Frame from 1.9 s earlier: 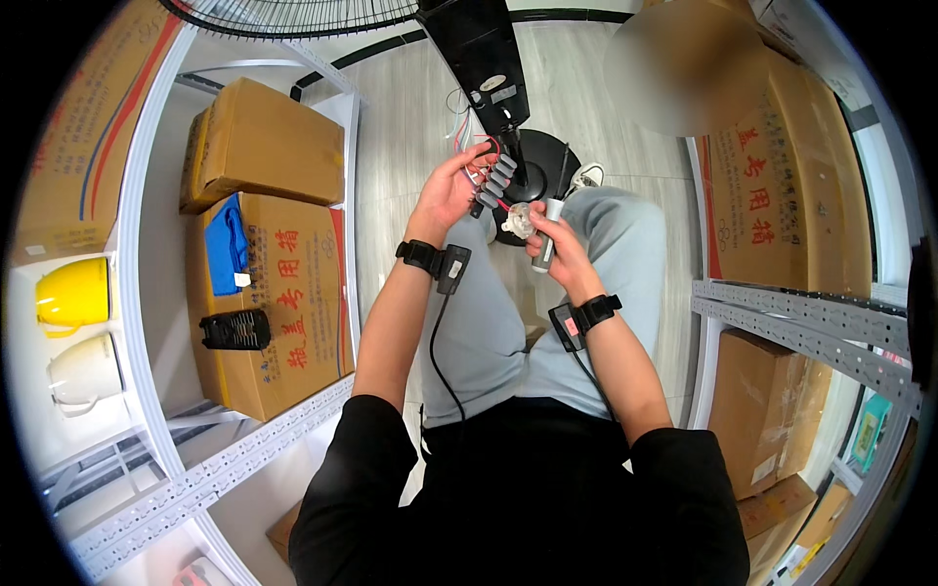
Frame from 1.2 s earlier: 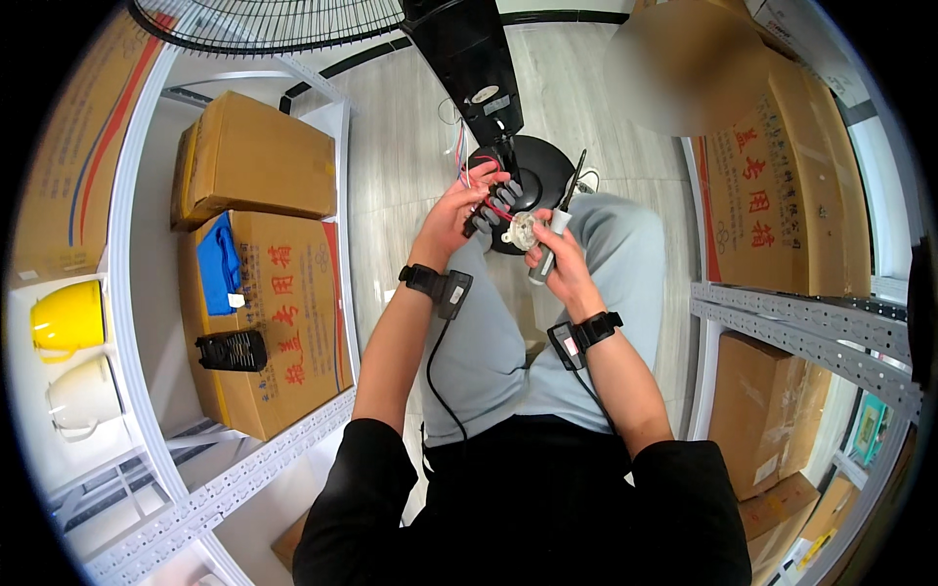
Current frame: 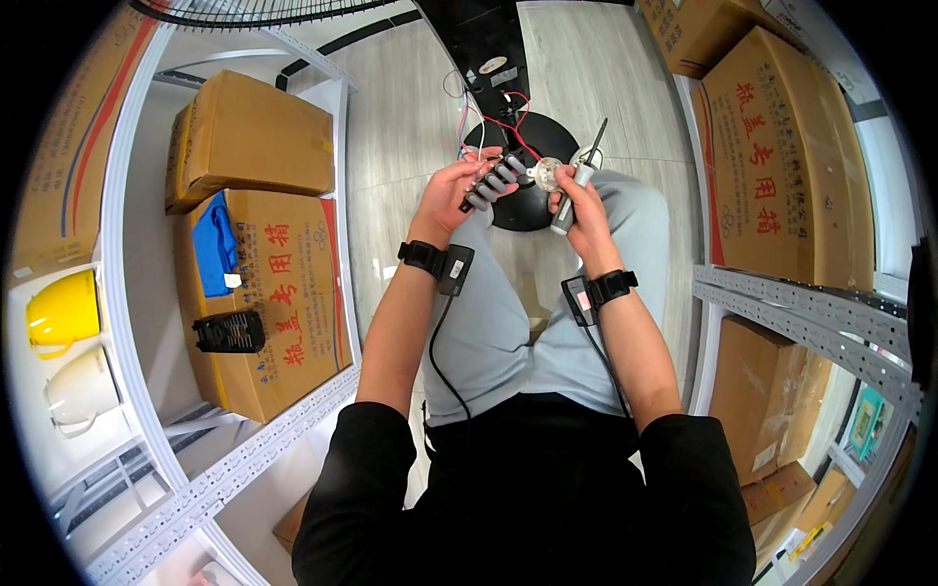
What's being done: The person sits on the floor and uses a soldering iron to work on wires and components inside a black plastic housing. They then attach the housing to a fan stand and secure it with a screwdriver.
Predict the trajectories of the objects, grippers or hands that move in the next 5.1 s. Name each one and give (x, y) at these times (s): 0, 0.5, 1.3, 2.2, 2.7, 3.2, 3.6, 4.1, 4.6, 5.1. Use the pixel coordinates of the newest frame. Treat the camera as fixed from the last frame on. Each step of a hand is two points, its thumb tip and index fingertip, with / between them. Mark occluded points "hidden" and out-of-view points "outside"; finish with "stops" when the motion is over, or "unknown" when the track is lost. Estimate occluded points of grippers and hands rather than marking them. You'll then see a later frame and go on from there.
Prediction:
gray-handled screwdriver: (582, 177) (570, 183) (556, 188) (554, 178) (569, 189) (570, 210) (545, 217) (539, 176) (531, 154) (527, 157)
gray push-button switch block: (494, 182) (489, 178) (489, 171) (476, 170) (483, 169) (481, 163) (477, 163) (474, 165) (475, 172) (476, 174)
round white timer with red wires: (548, 174) (533, 184) (505, 182) (488, 185) hidden hidden hidden hidden hidden hidden
left hand: (479, 159)/(499, 151) (480, 161)/(497, 151) (478, 155)/(497, 147) (468, 154)/(486, 153) (474, 155)/(489, 148) (469, 155)/(480, 141) (467, 145)/(482, 135) (470, 145)/(485, 143) (476, 148)/(487, 146) (475, 150)/(484, 145)
right hand: (561, 172)/(561, 170) (545, 182)/(549, 180) (531, 194)/(534, 188) (532, 179)/(530, 177) (548, 189)/(547, 186) (544, 216)/(543, 207) (534, 236)/(538, 223) (510, 174)/(512, 168) (501, 151)/(505, 148) (496, 149)/(503, 142)

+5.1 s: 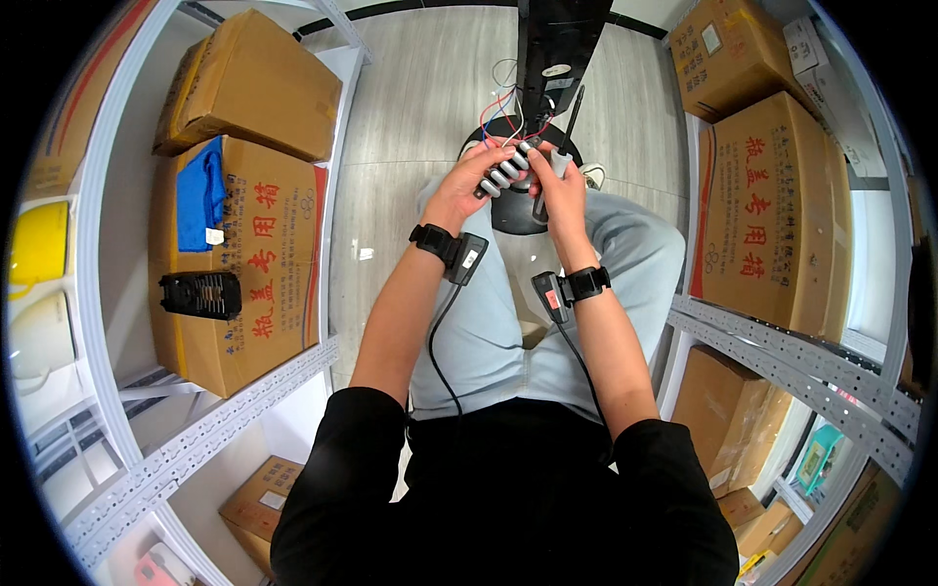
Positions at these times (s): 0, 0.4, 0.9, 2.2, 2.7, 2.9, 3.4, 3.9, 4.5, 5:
gray-handled screwdriver: (557, 166) (530, 187) (526, 185) (591, 217) (597, 219) (604, 221) (603, 222) (601, 218) stops
gray push-button switch block: (506, 171) (504, 159) (503, 158) (495, 154) (495, 139) (500, 136) (505, 146) (515, 115) stops
left hand: (509, 148)/(516, 145) (498, 139)/(512, 137) (493, 135)/(511, 135) (490, 134)/(500, 138) (488, 123)/(495, 127) (495, 120)/(500, 123) (506, 128)/(504, 127) (447, 108)/(448, 101) (211, 227)/(219, 219) (216, 287)/(227, 279)
right hand: (530, 152)/(535, 145) (498, 185)/(523, 158) (490, 184)/(519, 157) (571, 209)/(573, 200) (580, 212)/(580, 202) (588, 215)/(587, 206) (588, 215)/(586, 205) (587, 211)/(586, 203) (586, 202)/(584, 200) (587, 199)/(586, 204)

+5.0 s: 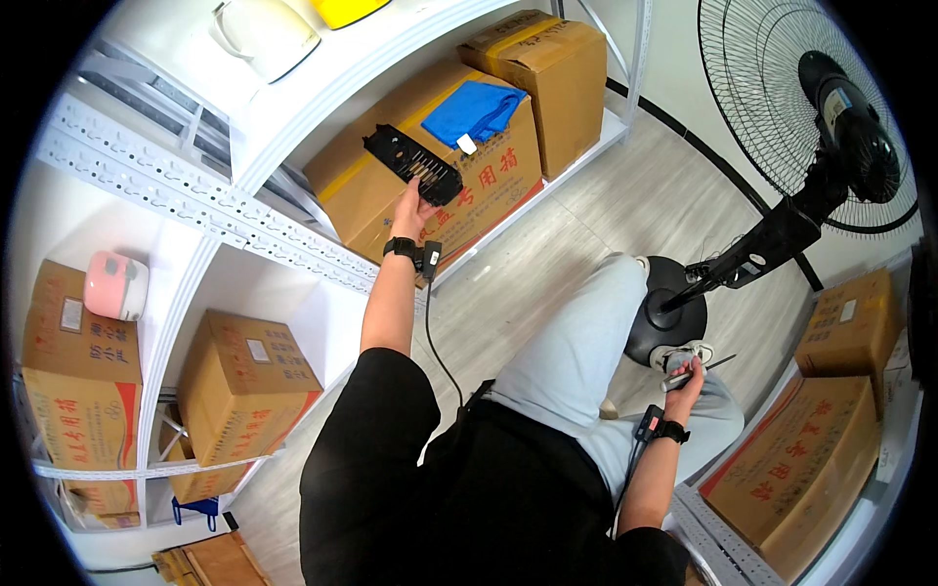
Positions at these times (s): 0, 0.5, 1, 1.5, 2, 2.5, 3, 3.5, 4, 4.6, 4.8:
gray-handled screwdriver: (696, 372) (697, 373) (677, 340) (679, 314) (667, 313) (664, 242) (674, 233) (687, 221) (721, 316) (693, 294) (692, 279)
round white timer with red wires: hidden hidden hidden hidden hidden hidden hidden (673, 215) (744, 283) (670, 275) (667, 263)
black slotted plastic housing panel: (413, 163) (414, 149) (575, 166) (659, 221) (629, 221) (615, 217) (622, 219) (620, 213) (636, 235) (643, 263) (647, 267)
left hand: (417, 176)/(425, 181) (431, 174)/(431, 170) (575, 205)/(578, 197) (652, 262)/(651, 261) (615, 206)/(630, 227) (599, 203)/(617, 225) (606, 208)/(620, 224) (606, 204)/(622, 225) (625, 215)/(638, 243) (631, 234)/(650, 251) (633, 231)/(656, 251)
right hand: (697, 356)/(693, 359) (698, 359)/(695, 361) (670, 318)/(664, 310) (666, 301)/(674, 290) (659, 296)/(656, 298) (669, 251)/(671, 252) (677, 279)/(682, 282) (672, 222)/(676, 219) (755, 304)/(742, 262) (687, 272)/(675, 286) (681, 261)/(675, 267)

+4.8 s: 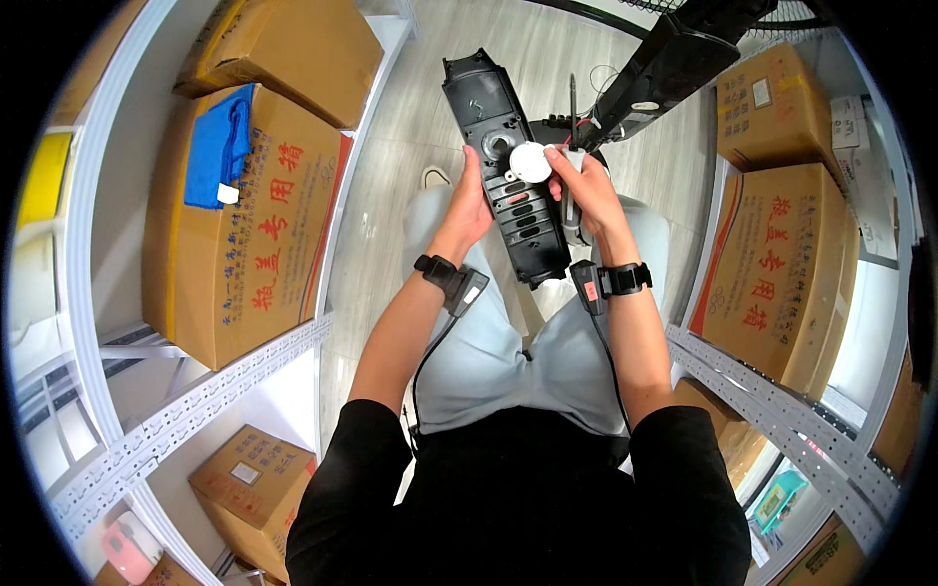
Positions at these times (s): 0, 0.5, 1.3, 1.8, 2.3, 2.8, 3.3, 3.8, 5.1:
gray-handled screwdriver: (573, 166) (556, 160) (547, 159) (556, 161) (561, 163) (562, 168) (553, 176) (547, 176) (537, 176)
round white timer with red wires: (529, 163) (519, 162) (513, 164) (515, 164) (514, 163) (501, 160) (494, 158) (497, 159) (505, 166)
black slotted plastic housing panel: (507, 176) (519, 188) (518, 191) (516, 190) (517, 190) (514, 195) (507, 191) (508, 193) (513, 198)
left hand: (466, 146)/(509, 147) (484, 153)/(506, 151) (501, 163)/(508, 152) (505, 166)/(506, 151) (504, 166)/(506, 153) (496, 160)/(503, 153) (487, 156)/(491, 150) (493, 158)/(495, 149) (504, 163)/(502, 158)
right hand: (547, 152)/(543, 160) (533, 162)/(535, 154) (527, 159)/(538, 148) (531, 164)/(557, 145) (530, 166)/(559, 150) (551, 185)/(560, 147) (547, 190)/(554, 166) (545, 204)/(547, 159) (542, 199)/(537, 168)

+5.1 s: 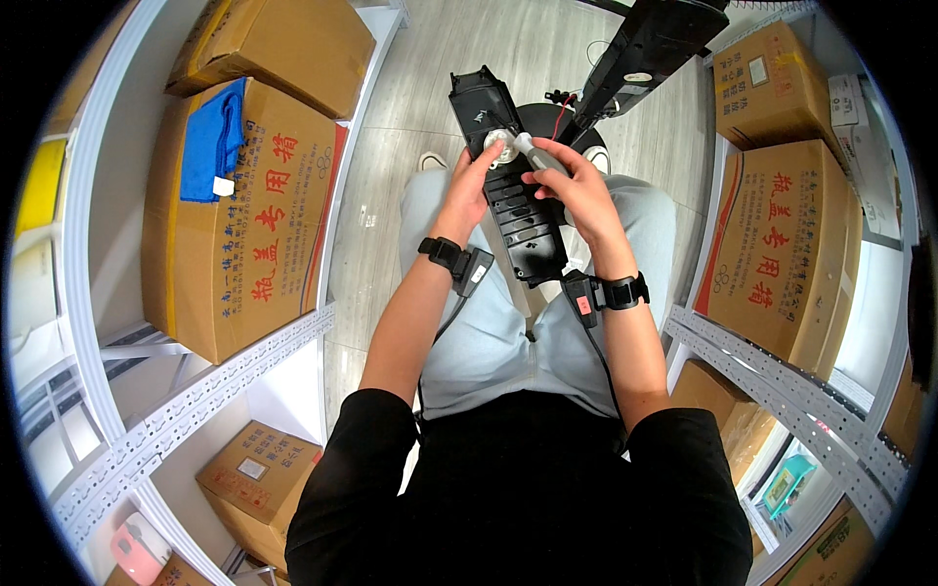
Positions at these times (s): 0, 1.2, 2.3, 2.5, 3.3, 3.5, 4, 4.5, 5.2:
gray-handled screwdriver: (532, 152) (554, 180) (562, 178) (566, 168) (558, 173) (555, 171) (525, 159) (522, 155) (526, 151)
left hand: (498, 142)/(497, 138) (488, 136)/(493, 128) (482, 137)/(495, 136) (483, 137)/(496, 136) (505, 168)/(499, 125) stops
right hand: (538, 175)/(531, 145) (582, 218)/(563, 174) (591, 194)/(590, 176) (600, 179)/(600, 169) (578, 175)/(593, 167) (573, 173)/(588, 164) (529, 168)/(546, 143) (518, 163)/(541, 130) (525, 164)/(548, 126)

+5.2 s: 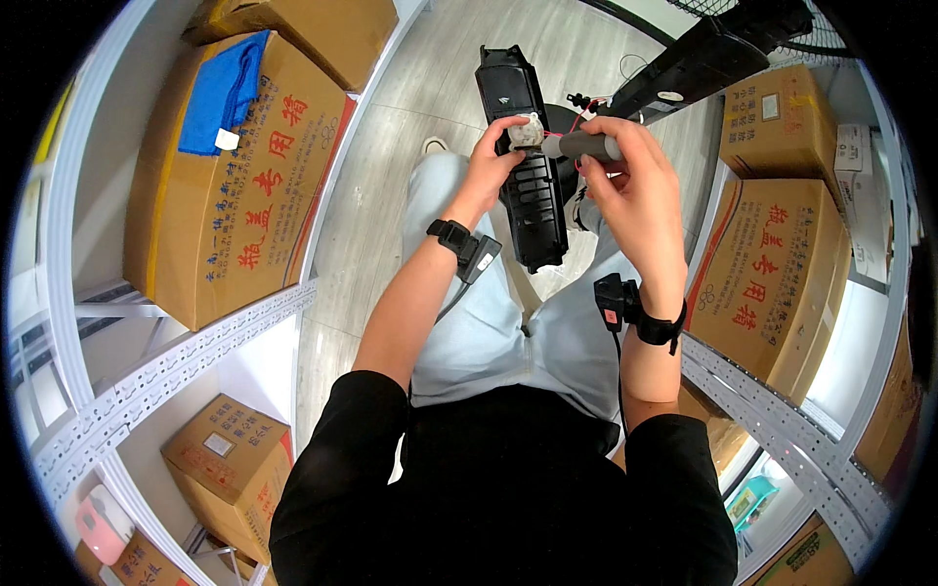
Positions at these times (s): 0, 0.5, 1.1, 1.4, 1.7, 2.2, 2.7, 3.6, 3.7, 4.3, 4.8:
gray-handled screwdriver: (567, 146) (563, 144) (568, 145) (562, 142) (559, 147) (562, 143) (565, 141) (550, 142) (552, 140) (668, 150) (658, 164)
left hand: (523, 156)/(528, 123) (521, 158)/(525, 124) (524, 159)/(528, 125) (522, 159)/(526, 124) (521, 158)/(525, 125) (520, 157)/(524, 122) (521, 158)/(526, 123) (533, 160)/(522, 116) (534, 158)/(522, 115) (542, 154)/(520, 112) (541, 161)/(521, 117)
right hand: (566, 158)/(592, 126) (568, 155)/(593, 128) (566, 146)/(600, 115) (570, 143)/(609, 126) (563, 158)/(585, 127) (572, 153)/(602, 136) (577, 149)/(596, 122) (554, 157)/(569, 119) (557, 158)/(569, 119) (680, 151)/(709, 135) (665, 157)/(692, 141)

